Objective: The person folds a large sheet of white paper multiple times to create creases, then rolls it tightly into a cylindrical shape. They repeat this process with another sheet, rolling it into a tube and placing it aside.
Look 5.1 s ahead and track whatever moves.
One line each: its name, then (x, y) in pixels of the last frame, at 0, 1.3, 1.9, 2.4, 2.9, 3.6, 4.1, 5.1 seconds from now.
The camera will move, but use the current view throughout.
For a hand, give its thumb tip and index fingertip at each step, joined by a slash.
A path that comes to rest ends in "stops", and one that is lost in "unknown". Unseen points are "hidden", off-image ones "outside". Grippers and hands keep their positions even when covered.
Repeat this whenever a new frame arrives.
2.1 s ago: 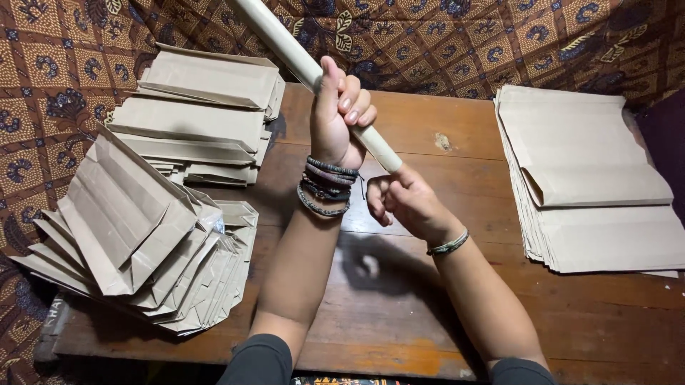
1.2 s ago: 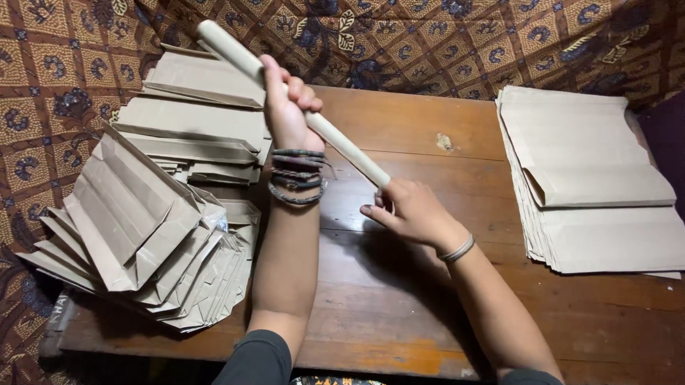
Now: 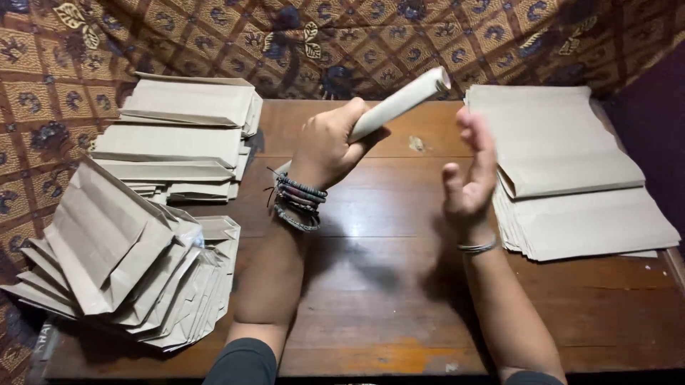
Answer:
glossy beige paper sheet: (366, 122) (390, 167) (344, 199) (331, 217) (332, 222) (339, 223) (333, 221) (338, 196)
left hand: (387, 129)/(367, 125) (415, 164)/(410, 153) (368, 209)/(349, 201) (356, 233)/(351, 224) (351, 239)/(352, 229) (358, 229)/(358, 225) (362, 222)/(355, 225) (360, 198)/(355, 195)
right hand: (447, 170)/(475, 114) (498, 204)/(503, 97) (449, 242)/(435, 218) (446, 252)/(423, 247) (436, 267)/(424, 261) (434, 296)/(424, 279) (426, 305)/(411, 272) (434, 272)/(425, 250)

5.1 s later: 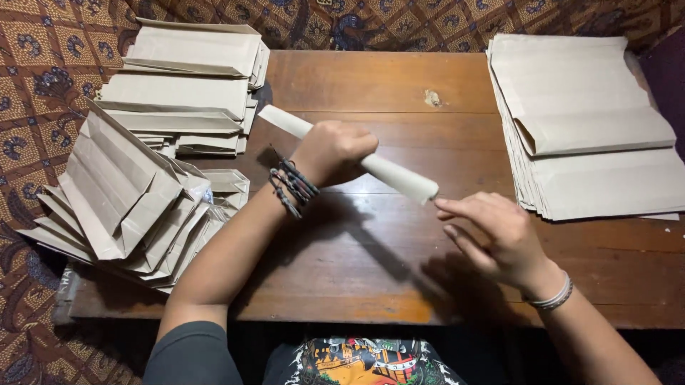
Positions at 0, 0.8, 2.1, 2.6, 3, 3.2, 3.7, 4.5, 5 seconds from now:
glossy beige paper sheet: (348, 153) (338, 171) (339, 179) (339, 176) (331, 170) (332, 172) (339, 183) (377, 175) (372, 157)
left hand: (370, 156)/(365, 152) (358, 173)/(351, 169) (350, 179)/(354, 179) (366, 174)/(351, 175) (347, 166)/(347, 168) (345, 168)/(344, 170) (367, 182)/(359, 182) (351, 162)/(351, 166) (313, 138)/(310, 142)
right hand: (445, 228)/(437, 206) (427, 221)/(416, 204) (410, 215)/(407, 212) (414, 212)/(416, 210) (434, 197)/(438, 195) (445, 189)/(445, 189) (482, 171)/(523, 155) (419, 183)/(418, 169) (442, 175)/(436, 163)

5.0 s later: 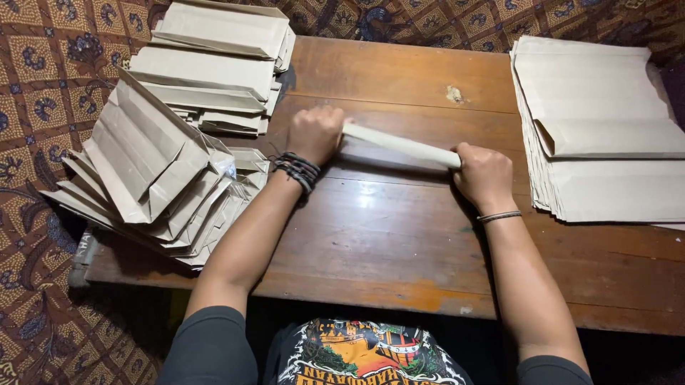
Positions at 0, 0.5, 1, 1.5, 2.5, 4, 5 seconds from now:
glossy beige paper sheet: (394, 144) (412, 154) (397, 158) (395, 139) (411, 136) (409, 142) (391, 113)
left hand: (337, 121)/(335, 124) (336, 102)/(364, 103) (378, 153)/(378, 148) (366, 153)/(359, 143) (392, 162)/(385, 147) (377, 185)/(387, 151) (366, 177)/(385, 144)
right hand: (461, 168)/(456, 155) (458, 172)/(451, 158) (455, 179)/(453, 159) (470, 152)/(477, 132) (432, 168)/(448, 134) (497, 159)/(492, 146) (498, 168)/(517, 124)

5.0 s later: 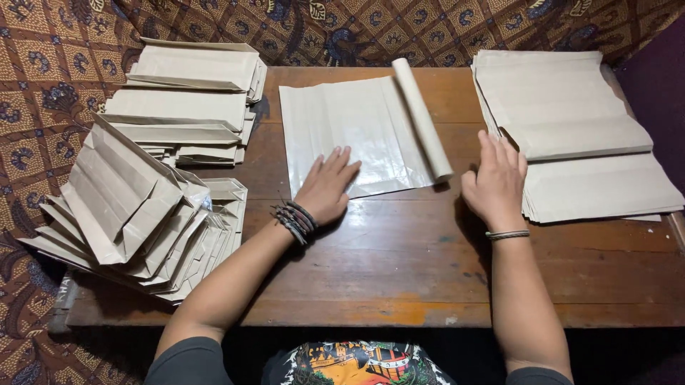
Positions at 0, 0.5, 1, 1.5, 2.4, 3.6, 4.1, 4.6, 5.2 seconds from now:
glossy beige paper sheet: (362, 133) (349, 138) (372, 135) (378, 129) (378, 124) (377, 133) (375, 136) (376, 137) (377, 143)
left hand: (344, 196)/(360, 163) (369, 205)/(372, 172) (363, 203)/(370, 173) (351, 183)/(341, 179) (327, 165)/(311, 172) (326, 152)/(317, 142) (362, 183)/(348, 176) (363, 185)/(348, 177) (353, 184)/(335, 175)
right hand: (471, 176)/(482, 133) (364, 215)/(367, 176) (433, 171)/(451, 152) (443, 173)/(461, 158) (449, 175)/(447, 167) (467, 166)/(468, 156) (471, 161)/(473, 155) (412, 181)/(415, 173) (402, 190)/(414, 184)

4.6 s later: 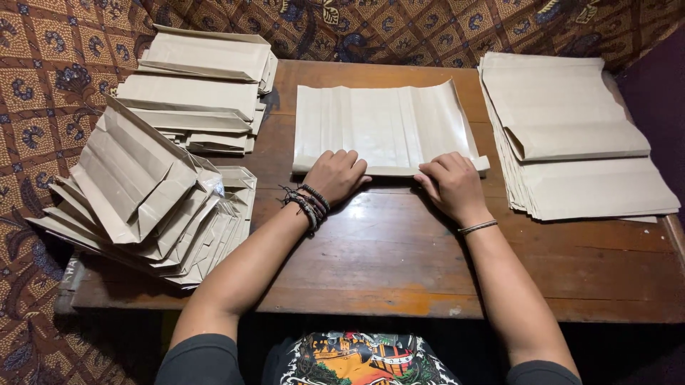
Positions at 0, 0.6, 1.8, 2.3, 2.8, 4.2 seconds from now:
glossy beige paper sheet: (385, 130) (386, 137) (386, 125) (392, 106) (392, 109) (397, 109)
left hand: (371, 177)/(356, 169) (361, 176)/(344, 167) (362, 160)/(336, 153) (361, 145)/(338, 144) (362, 143)/(339, 144) (342, 130)/(323, 140)
right hand: (419, 175)/(422, 168) (409, 183)/(420, 179) (420, 164)/(437, 166) (424, 148)/(441, 153) (424, 152)/(438, 157) (442, 145)/(459, 160)

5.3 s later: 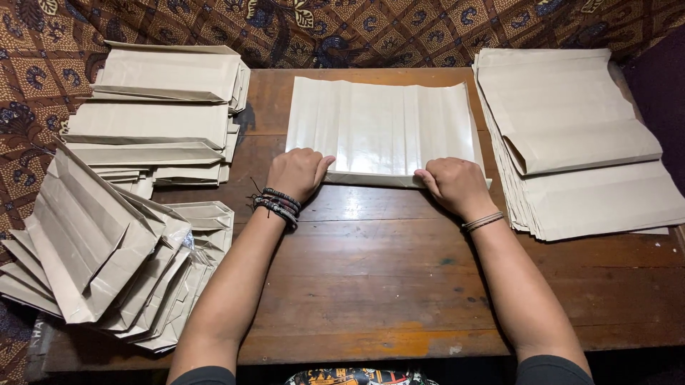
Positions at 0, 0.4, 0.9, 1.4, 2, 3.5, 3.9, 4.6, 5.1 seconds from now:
left hand: (332, 159)/(314, 170) (361, 184)/(358, 166) (359, 181)/(349, 177) (368, 185)/(354, 181) (366, 185)/(354, 183) (356, 183)/(331, 180) (355, 182)/(331, 179) (353, 182)/(329, 180) (349, 179)/(325, 177)
right hand: (418, 170)/(437, 180) (420, 171)/(437, 183) (404, 181)/(419, 181) (396, 187)/(410, 185) (397, 189)/(408, 186) (408, 183)/(431, 184) (410, 183)/(432, 184) (427, 166)/(445, 187) (415, 185)/(427, 175)

